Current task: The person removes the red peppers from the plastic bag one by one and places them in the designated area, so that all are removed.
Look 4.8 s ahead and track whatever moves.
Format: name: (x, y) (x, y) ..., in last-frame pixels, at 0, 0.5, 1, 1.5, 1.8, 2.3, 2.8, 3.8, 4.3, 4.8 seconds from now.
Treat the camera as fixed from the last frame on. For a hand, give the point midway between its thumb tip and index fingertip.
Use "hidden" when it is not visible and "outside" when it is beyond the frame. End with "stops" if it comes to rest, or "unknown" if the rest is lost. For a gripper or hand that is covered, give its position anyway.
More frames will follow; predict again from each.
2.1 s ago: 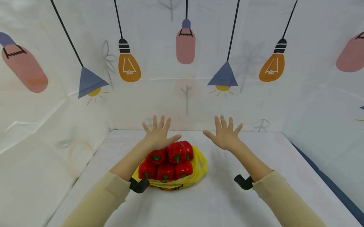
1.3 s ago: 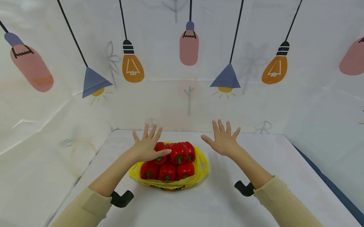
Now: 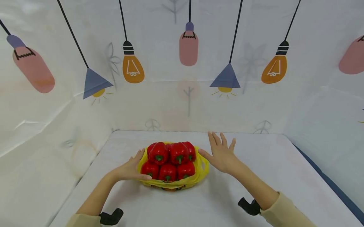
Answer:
red bell pepper: (179, 153) (179, 153) (179, 153) (179, 153) (179, 153) (179, 153) (177, 152) (181, 144) (185, 138) (192, 135)
left hand: (146, 164) (143, 169) stops
right hand: (206, 143) (202, 146) (192, 150) (180, 151) (174, 147) (172, 148) (172, 152) (177, 145) (180, 139) (188, 136)

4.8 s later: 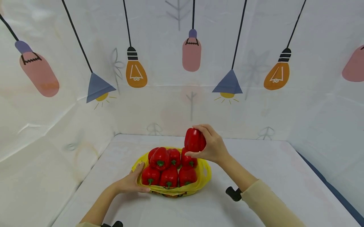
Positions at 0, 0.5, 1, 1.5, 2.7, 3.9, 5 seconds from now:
red bell pepper: (195, 140) (213, 137) (225, 138) (232, 138) (237, 141) (223, 154) (221, 155)
right hand: (190, 141) (209, 138) (222, 139) (229, 138) (235, 142) (219, 153) (218, 153)

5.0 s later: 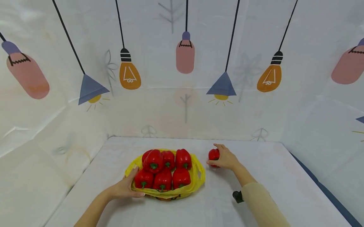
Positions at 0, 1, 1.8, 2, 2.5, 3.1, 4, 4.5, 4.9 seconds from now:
right hand: (212, 155) (214, 150) (193, 148) (186, 149) (168, 151) (154, 152) (149, 152) (148, 160) (149, 159)

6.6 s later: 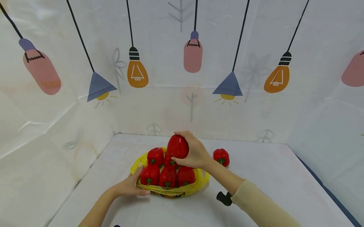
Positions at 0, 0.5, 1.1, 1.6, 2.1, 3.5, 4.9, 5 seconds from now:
red bell pepper: (177, 147) (185, 145) (198, 143) (210, 143) (225, 146) (237, 147) (239, 160) (239, 161)
left hand: (145, 180) (145, 181) (146, 181) (146, 181) (144, 180) (138, 182) stops
right hand: (173, 147) (182, 146) (194, 144) (207, 144) (222, 146) (236, 148) (237, 161) (237, 161)

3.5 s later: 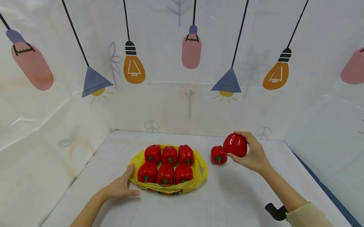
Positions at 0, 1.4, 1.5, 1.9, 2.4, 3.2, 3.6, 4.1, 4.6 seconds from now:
red bell pepper: (235, 146) (237, 158) (237, 159) (235, 158) stops
right hand: (234, 145) (235, 158) (234, 159) (233, 158) (233, 157) (228, 149) (220, 146) (211, 145) (197, 148)

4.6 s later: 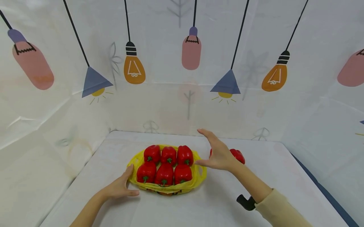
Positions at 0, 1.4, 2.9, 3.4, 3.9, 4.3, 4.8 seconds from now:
red bell pepper: (183, 174) (183, 174) (180, 174) (181, 173) (184, 161) (186, 156) (193, 148)
right hand: (196, 148) (173, 162) (174, 178) (175, 177) (181, 164) (183, 157) (189, 150)

